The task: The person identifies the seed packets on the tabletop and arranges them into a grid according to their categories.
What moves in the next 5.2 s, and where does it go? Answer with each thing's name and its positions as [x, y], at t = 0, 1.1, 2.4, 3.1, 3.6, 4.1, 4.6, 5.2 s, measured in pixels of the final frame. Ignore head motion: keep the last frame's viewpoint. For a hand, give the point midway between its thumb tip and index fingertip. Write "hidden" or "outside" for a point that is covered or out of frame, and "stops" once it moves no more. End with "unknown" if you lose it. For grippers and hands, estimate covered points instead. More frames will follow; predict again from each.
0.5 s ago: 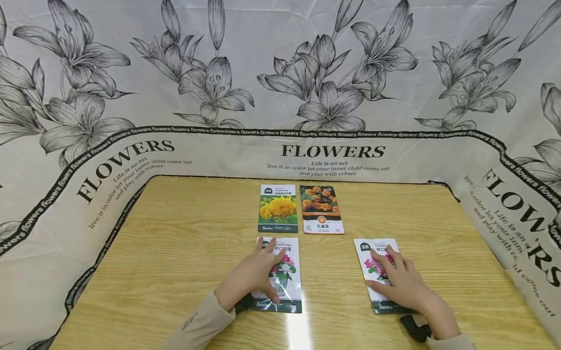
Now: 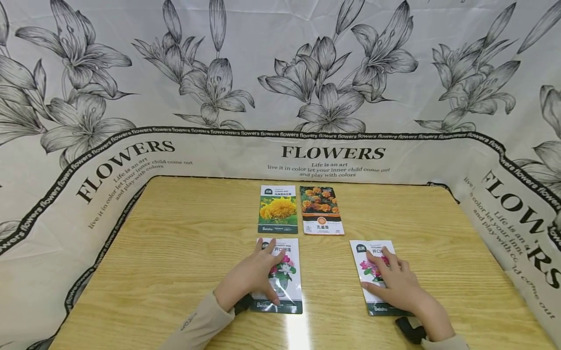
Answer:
pink flower seed packet: [381, 277] [370, 277] [350, 277] [338, 277] [333, 276] stops
right hand: [371, 268] [359, 267] [340, 267] [328, 268] [324, 267] [322, 267] [324, 262] [326, 272]

